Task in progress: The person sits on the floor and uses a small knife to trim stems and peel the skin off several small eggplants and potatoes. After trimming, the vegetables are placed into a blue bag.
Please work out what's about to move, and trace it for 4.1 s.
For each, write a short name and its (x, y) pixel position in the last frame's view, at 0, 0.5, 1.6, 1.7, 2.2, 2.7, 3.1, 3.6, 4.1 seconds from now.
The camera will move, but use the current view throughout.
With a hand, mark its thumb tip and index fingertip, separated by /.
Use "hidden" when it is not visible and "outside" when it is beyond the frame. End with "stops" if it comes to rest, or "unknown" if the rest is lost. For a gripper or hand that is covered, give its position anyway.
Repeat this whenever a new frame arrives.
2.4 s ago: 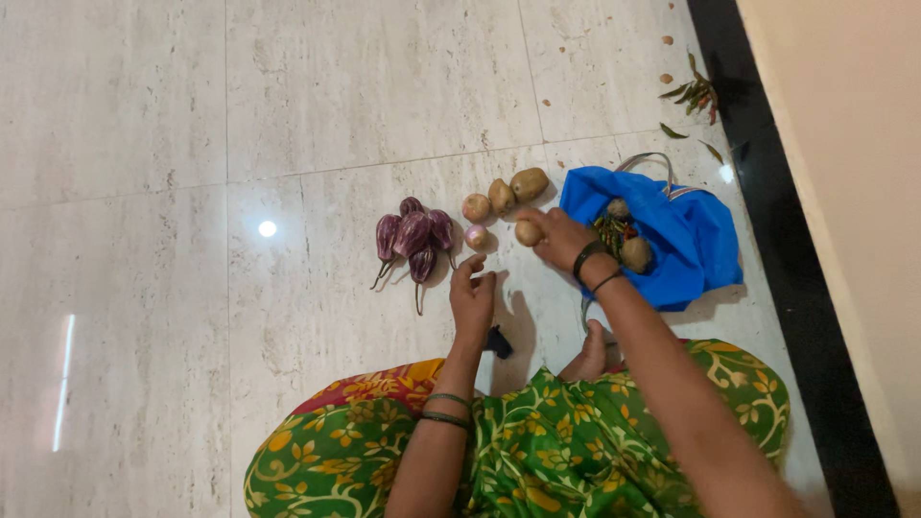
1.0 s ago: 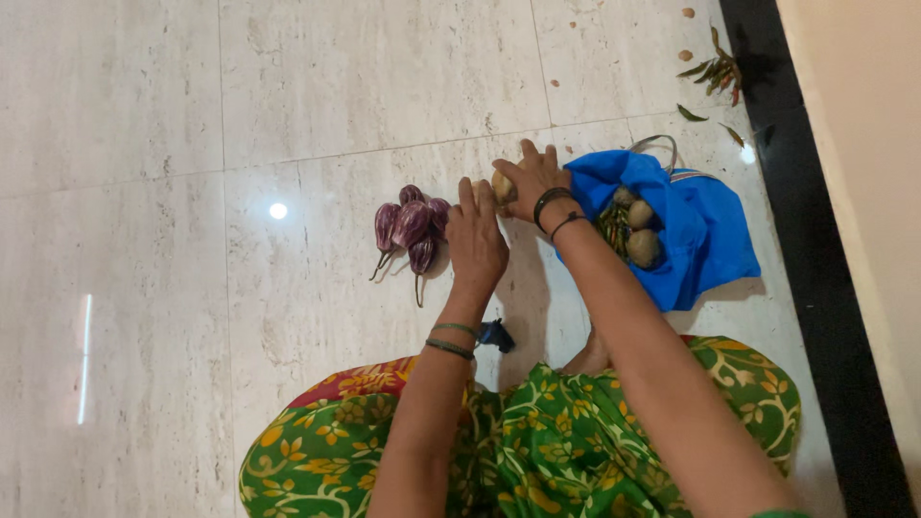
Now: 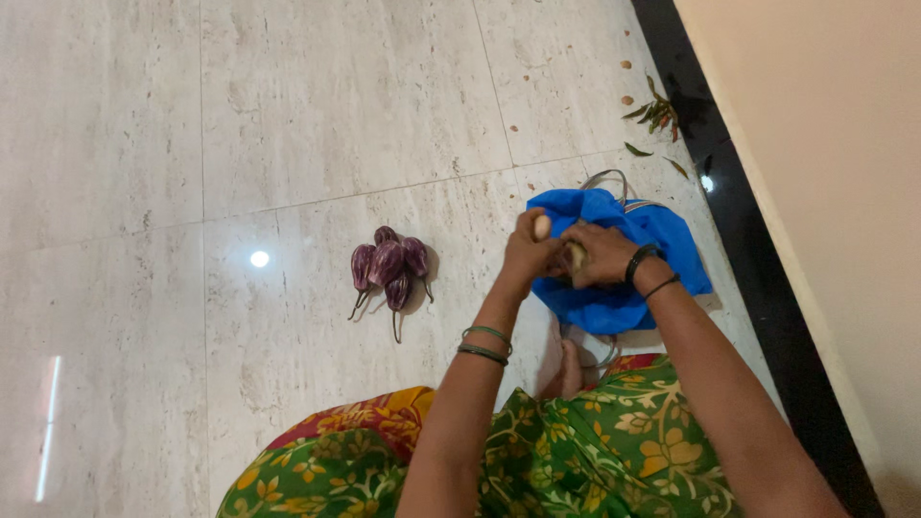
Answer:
blue cloth bag: (626, 262) (626, 262) (626, 262) (626, 262) (626, 262) (626, 262) (626, 262) (652, 251) (643, 255)
bunch of purple eggplants: (390, 266) (390, 266) (402, 262) (401, 260) (406, 265) (509, 265) (635, 240) (667, 254) (643, 254)
round pale potato: (540, 226) hidden (596, 285) stops
pair of oblong brown potatoes: (576, 256) (619, 239) (613, 255) stops
left hand: (557, 241)/(540, 212) (600, 291)/(596, 249) (433, 306)/(381, 239) (431, 301)/(382, 236) (431, 295)/(396, 249) (517, 297)/(492, 246) (632, 268)/(603, 202) (648, 263)/(662, 219) (556, 261)/(533, 252)
right hand: (576, 282)/(565, 243) (627, 255)/(634, 214) (440, 272)/(409, 228) (427, 270)/(391, 221) (429, 278)/(406, 240) (529, 265)/(511, 243) (649, 225)/(631, 213) (678, 229)/(683, 206) (686, 230)/(696, 240)

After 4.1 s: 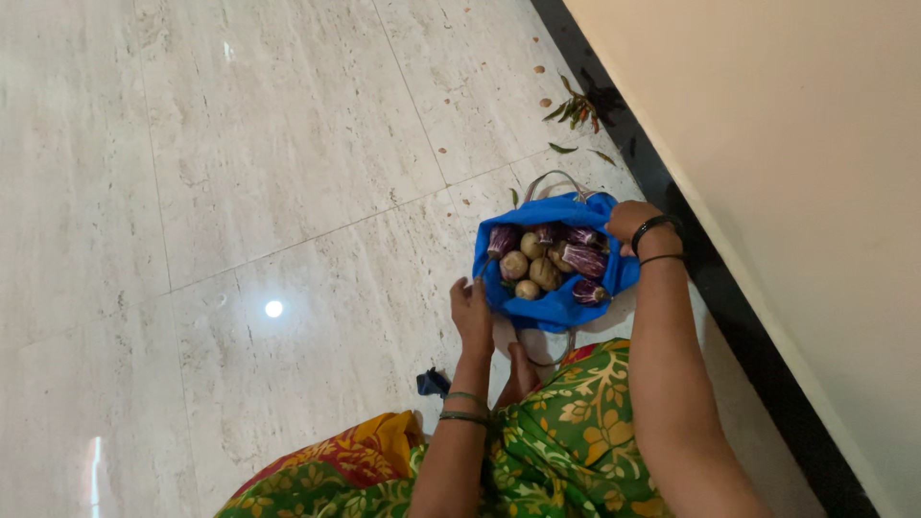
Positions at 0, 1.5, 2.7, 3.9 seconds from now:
blue cloth bag: (555, 263) (530, 273) stops
small dark blue cloth: (432, 383) (420, 385) hidden (432, 351)
left hand: (485, 281)/(466, 274) (407, 383)/(408, 381) (431, 400)/(432, 388) (360, 407)/(372, 392)
right hand: (608, 230)/(620, 236) (416, 421)/(383, 363) (538, 229)/(535, 235) (441, 341)/(422, 329)

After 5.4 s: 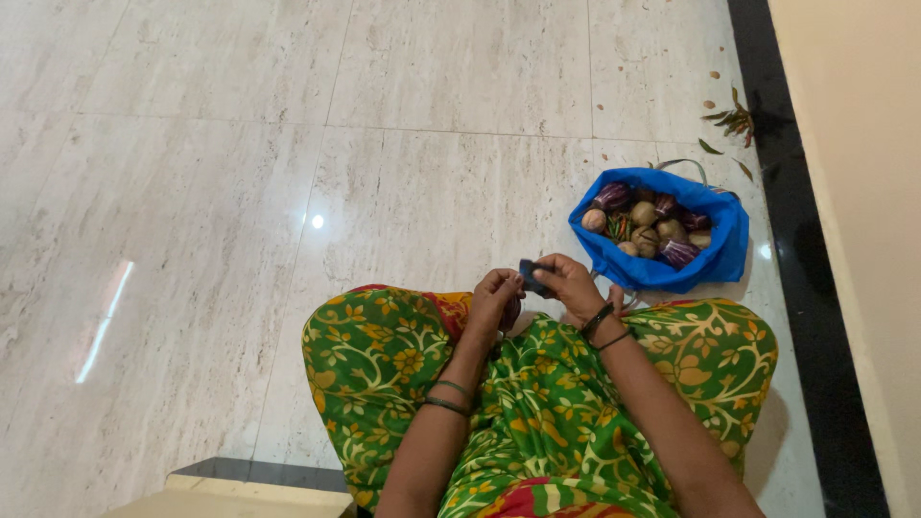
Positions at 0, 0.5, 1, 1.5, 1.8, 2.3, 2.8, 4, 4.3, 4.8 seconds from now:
small dark blue cloth: (532, 276) (529, 277) (544, 263) (492, 275) (510, 264) (513, 259) (515, 262) (515, 260) (510, 266) (499, 272)
small striped purple eggplant: (509, 309) (509, 309) (504, 289) (493, 286) (507, 283) (510, 279) (509, 274) (505, 275) (501, 270) (498, 267)
left hand: (516, 276)/(519, 281) (516, 277)/(519, 287) (489, 272)/(498, 272) (472, 267)/(495, 273) (488, 270)/(501, 274) (490, 271)/(506, 270) (490, 267)/(506, 270) (484, 266)/(503, 272) (480, 265)/(494, 269) (478, 266)/(493, 258)
right hand: (537, 271)/(535, 265) (530, 272)/(524, 255) (540, 268)/(544, 255) (506, 291)/(495, 266) (524, 271)/(510, 253) (525, 267)/(513, 254) (526, 266)/(515, 255) (526, 270)/(519, 259) (525, 276)/(514, 266) (519, 278)/(504, 265)

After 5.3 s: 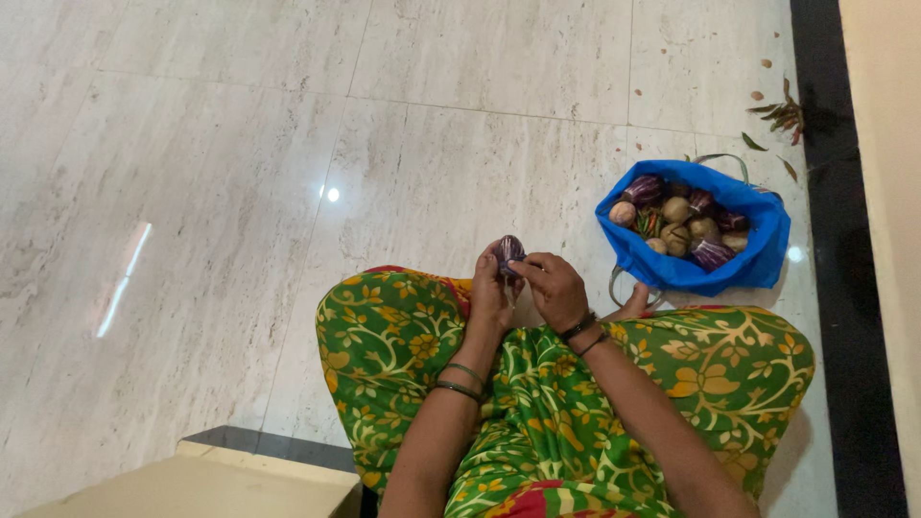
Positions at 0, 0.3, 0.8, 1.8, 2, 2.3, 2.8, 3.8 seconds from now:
small dark blue cloth: (511, 268) (530, 243) (538, 243) (520, 268) (518, 268) (530, 253) (541, 246) (519, 270)
small striped purple eggplant: (509, 256) (523, 258) (528, 258) (508, 259) (515, 261) (521, 263) (531, 265) (515, 257)
left hand: (491, 253)/(502, 242) (502, 253)/(516, 242) (512, 261)/(520, 247) (486, 253)/(507, 251) (495, 249)/(516, 260) (500, 249)/(519, 251) (509, 251)/(529, 257) (494, 247)/(511, 247)
right hand: (533, 274)/(517, 260) (547, 259)/(534, 239) (552, 258)/(536, 237) (531, 282)/(512, 264) (538, 272)/(521, 258) (546, 262)/(530, 245) (554, 254)/(541, 238) (537, 272)/(521, 262)

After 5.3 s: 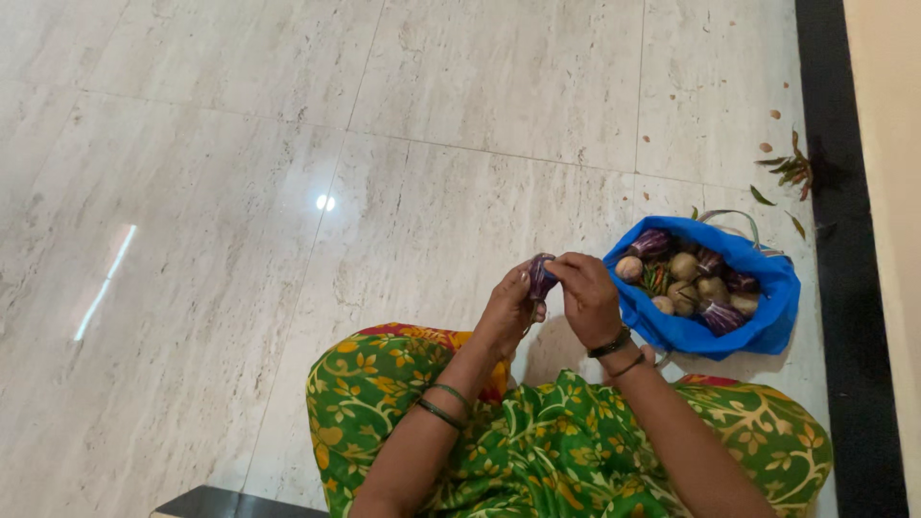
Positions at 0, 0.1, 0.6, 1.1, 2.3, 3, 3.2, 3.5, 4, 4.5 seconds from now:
small dark blue cloth: (548, 266) (560, 258) (561, 263) (571, 275) (552, 269) (542, 275) (573, 266) (533, 273) (553, 263) (559, 262)
left hand: (526, 273)/(542, 263) (531, 276)/(547, 266) (539, 283)/(544, 264) (548, 288)/(542, 266) (546, 297)/(531, 260) (543, 298)/(534, 262) (550, 304)/(543, 265) (542, 298)/(533, 263) (544, 296)/(532, 259) (538, 288)/(527, 251)
right hand: (563, 277)/(549, 263) (573, 268)/(559, 252) (573, 272)/(561, 258) (575, 276)/(566, 265) (571, 282)/(557, 269) (560, 289)/(546, 280) (580, 270)/(569, 257) (551, 295)/(536, 283) (570, 276)/(553, 264) (567, 273)/(556, 256)

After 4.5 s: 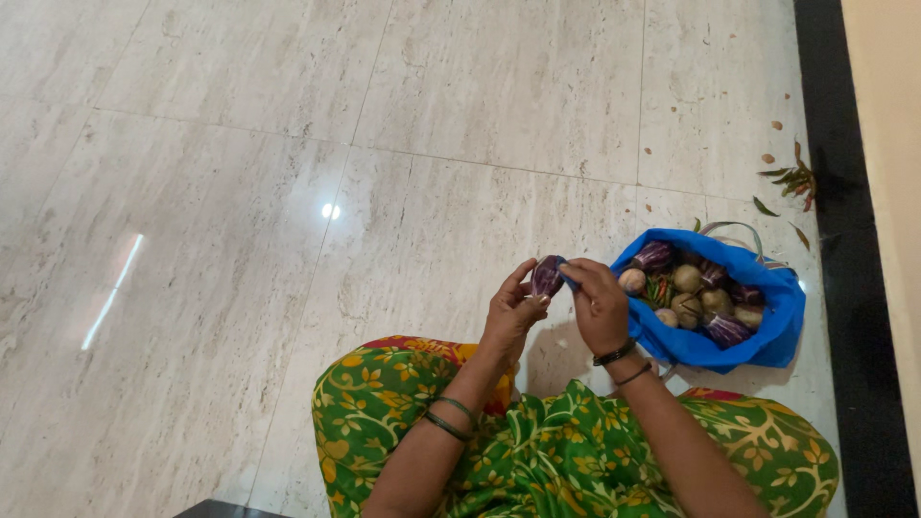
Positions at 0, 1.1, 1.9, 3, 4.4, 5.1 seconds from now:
small dark blue cloth: (567, 275) (545, 290) (534, 290) (520, 300) (538, 286) (525, 304)
small striped purple eggplant: (547, 278) (541, 288) (531, 294) (521, 293) (534, 308) (519, 304)
left hand: (545, 300)/(534, 263) (533, 305)/(540, 283) (515, 279)/(537, 292) (497, 278)/(524, 291) (518, 292)/(536, 296) (505, 286)/(521, 299)
right hand: (575, 286)/(563, 269) (569, 301)/(550, 286) (554, 311)/(536, 297) (543, 319)/(523, 305) (555, 306)/(542, 281) (539, 317)/(533, 306)

